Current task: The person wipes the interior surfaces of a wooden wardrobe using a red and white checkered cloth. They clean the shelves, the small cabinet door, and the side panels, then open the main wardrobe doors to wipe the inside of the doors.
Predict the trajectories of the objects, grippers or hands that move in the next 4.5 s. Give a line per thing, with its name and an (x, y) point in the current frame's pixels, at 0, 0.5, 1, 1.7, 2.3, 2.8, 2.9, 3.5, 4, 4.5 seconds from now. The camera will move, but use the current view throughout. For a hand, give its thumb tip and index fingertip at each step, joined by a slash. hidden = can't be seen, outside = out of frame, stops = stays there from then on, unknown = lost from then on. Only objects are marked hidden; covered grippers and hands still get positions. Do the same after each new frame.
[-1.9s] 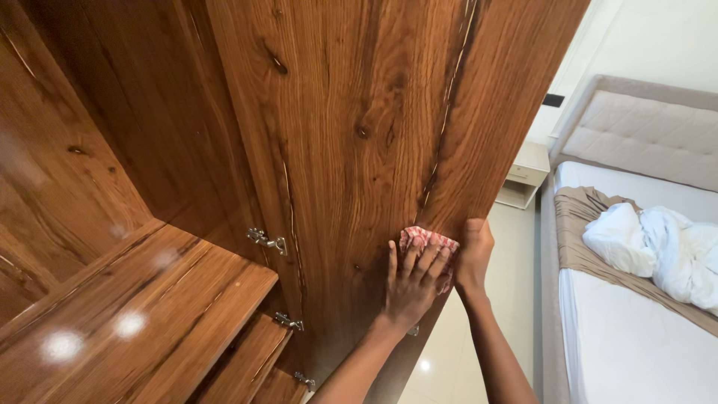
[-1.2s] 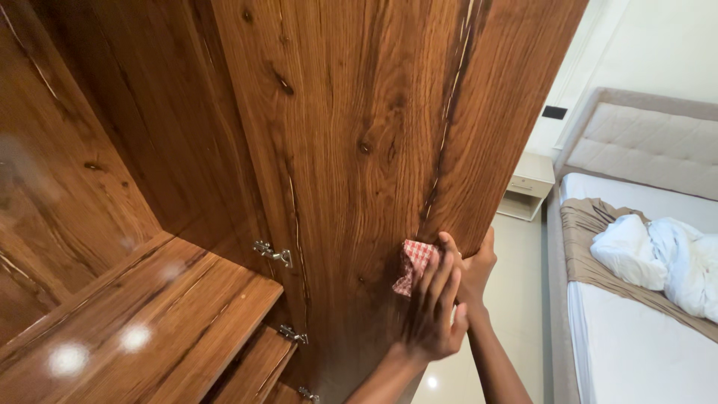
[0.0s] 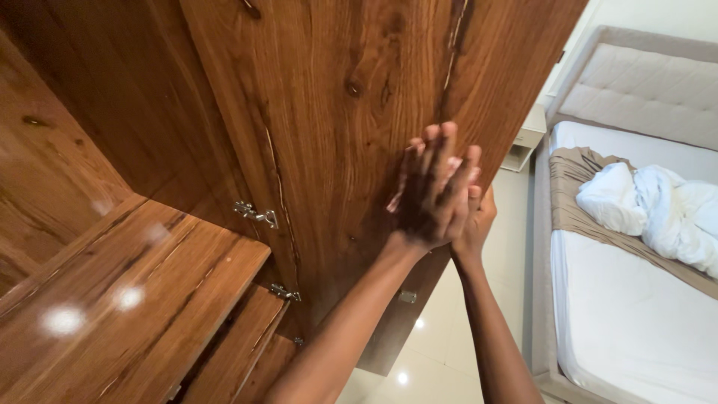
red and white checkered cloth: (426, 174) (414, 205) (376, 220) (381, 240) (372, 256) (375, 258) (376, 245) (369, 212) (348, 230) (336, 257)
left hand: (462, 187)/(468, 149) (421, 201)/(377, 172) (362, 215)/(322, 212) (377, 219)/(381, 223) (378, 233)/(394, 242) (379, 237)/(402, 251) (376, 227)/(404, 240) (330, 198)/(384, 211) (330, 220)/(371, 232) (321, 244)/(353, 254)
right hand: (477, 187)/(464, 168) (489, 188)/(468, 188) (464, 218)/(432, 225) (460, 231)/(431, 235) (460, 232)/(435, 228) (466, 230)/(444, 245) (465, 231)/(440, 243) (468, 234)/(443, 245) (466, 228)/(442, 243) (472, 231)/(446, 239)

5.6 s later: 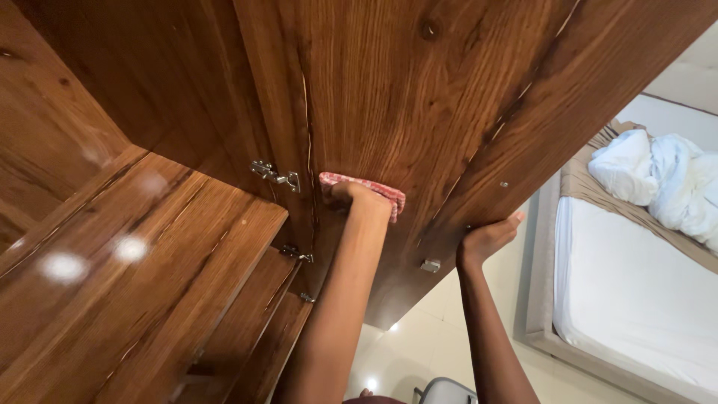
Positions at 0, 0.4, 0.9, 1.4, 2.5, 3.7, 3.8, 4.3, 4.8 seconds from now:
red and white checkered cloth: (362, 190) (337, 230) (348, 215) (349, 219) (340, 211) (331, 212) (339, 218) (344, 220) (355, 189)
left hand: (356, 176)/(386, 196) (351, 217)/(367, 232) (330, 216)/(372, 222) (309, 224)/(380, 230) (357, 224)/(376, 234) (345, 197)/(372, 225) (357, 200)/(378, 227) (340, 198)/(360, 212) (342, 191)/(354, 193)
right hand: (523, 214)/(491, 204) (523, 219)/(502, 199) (533, 217)/(509, 202) (541, 225)/(520, 204) (507, 241)/(505, 230) (442, 236)/(426, 237) (429, 236)/(412, 240) (381, 217)/(366, 220) (381, 203)/(389, 202)

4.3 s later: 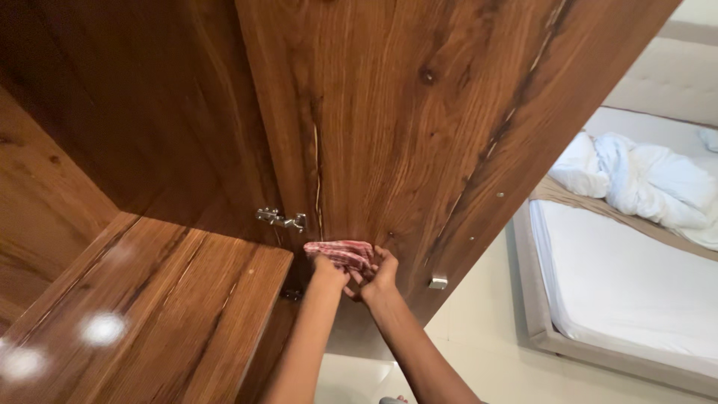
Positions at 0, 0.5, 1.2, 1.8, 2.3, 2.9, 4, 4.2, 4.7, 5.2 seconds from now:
red and white checkered cloth: (341, 255) (348, 223) (329, 237) (359, 267) (407, 260) (411, 272) (413, 293) (381, 319) (340, 310) (316, 289)
left hand: (333, 235)/(354, 245) (333, 228)/(345, 227) (313, 236)/(329, 243) (346, 260)/(355, 261) (391, 263)/(395, 267) (393, 264)/(398, 270) (385, 281)/(393, 290) (369, 314)/(371, 312) (329, 322)/(324, 314) outside
right hand: (378, 246)/(364, 251) (377, 232)/(384, 231) (350, 241)/(340, 253) (381, 265)/(369, 264) (432, 266)/(422, 264) (425, 271)/(413, 266) (424, 283)/(408, 280) (396, 312)/(391, 309) (348, 318)/(340, 315) (317, 298)/(311, 297)

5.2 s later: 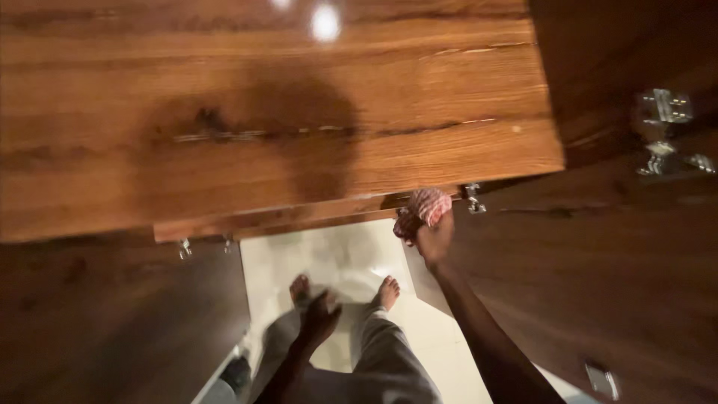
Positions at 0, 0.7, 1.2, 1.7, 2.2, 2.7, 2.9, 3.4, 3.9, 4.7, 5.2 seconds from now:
red and white checkered cloth: (424, 212) (330, 140) (325, 166) (328, 171) (327, 174) (322, 169) (324, 173) (331, 183) (332, 180) (250, 145) (256, 159)
left hand: (344, 303)/(336, 291) (251, 179)/(236, 163) (241, 193)/(240, 179) (254, 199)/(243, 181) (280, 250)/(264, 231) (294, 240)/(285, 223) (297, 236)/(290, 220) (291, 259)/(289, 247) (208, 187)/(161, 167) (213, 184)/(176, 158) (213, 183)/(175, 158)
right hand: (417, 215)/(416, 209) (337, 145)/(329, 126) (331, 176)/(327, 156) (317, 188)/(321, 157) (312, 190)/(323, 158) (319, 180)/(320, 160) (319, 187)/(320, 166) (327, 198)/(327, 174) (334, 196)/(327, 169) (271, 148)/(240, 133) (267, 168)/(252, 153)

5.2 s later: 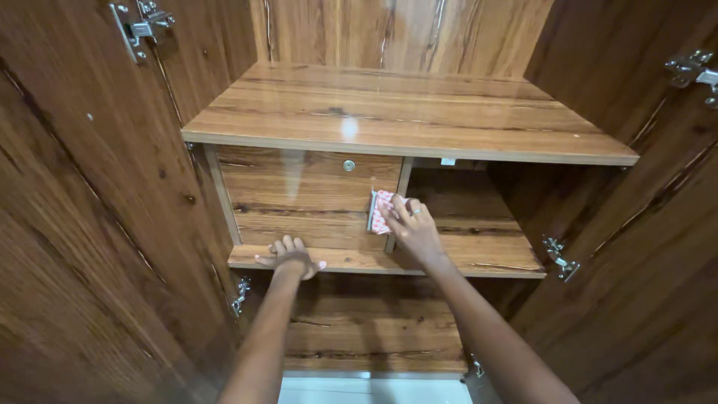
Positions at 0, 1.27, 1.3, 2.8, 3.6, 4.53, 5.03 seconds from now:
red and white checkered cloth: (384, 212) (338, 198) (334, 204) (286, 191) (242, 173) (259, 172) (235, 165)
left hand: (325, 264)/(295, 244) (324, 270)/(299, 252) (323, 270)/(299, 252) (301, 192)/(286, 186) (276, 172)/(258, 160) (287, 175)/(268, 156) (268, 176)/(237, 154)
right hand: (390, 225)/(382, 203) (332, 208)/(316, 188) (326, 211)/(309, 193) (366, 129)/(372, 131) stops

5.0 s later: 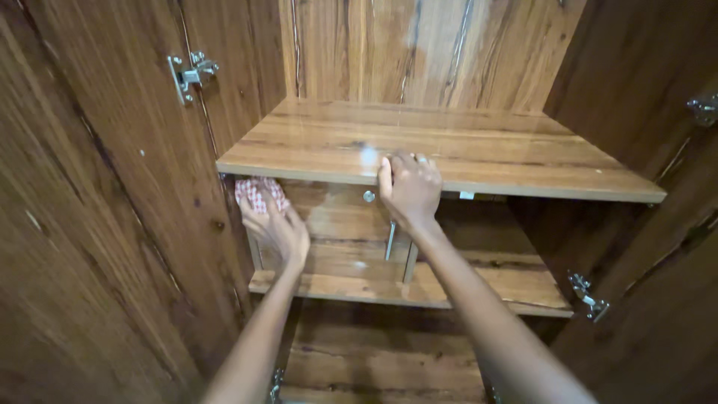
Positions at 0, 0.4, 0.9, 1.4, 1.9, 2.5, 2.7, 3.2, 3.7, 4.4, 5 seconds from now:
red and white checkered cloth: (260, 195) (272, 204) (267, 203) (263, 220) (337, 189) (309, 201) (342, 203) (297, 206) (264, 207) (274, 257) (307, 200)
left hand: (290, 206)/(263, 185) (314, 211)/(286, 187) (308, 209)/(280, 191) (308, 223)/(271, 210) (355, 202)/(351, 179) (317, 200)/(304, 188) (355, 210)/(354, 198) (306, 211)/(299, 197) (274, 211)/(263, 197) (279, 265)/(275, 251) (310, 194)/(291, 181)
right hand: (385, 161)/(388, 162) (413, 329)/(404, 310) unknown

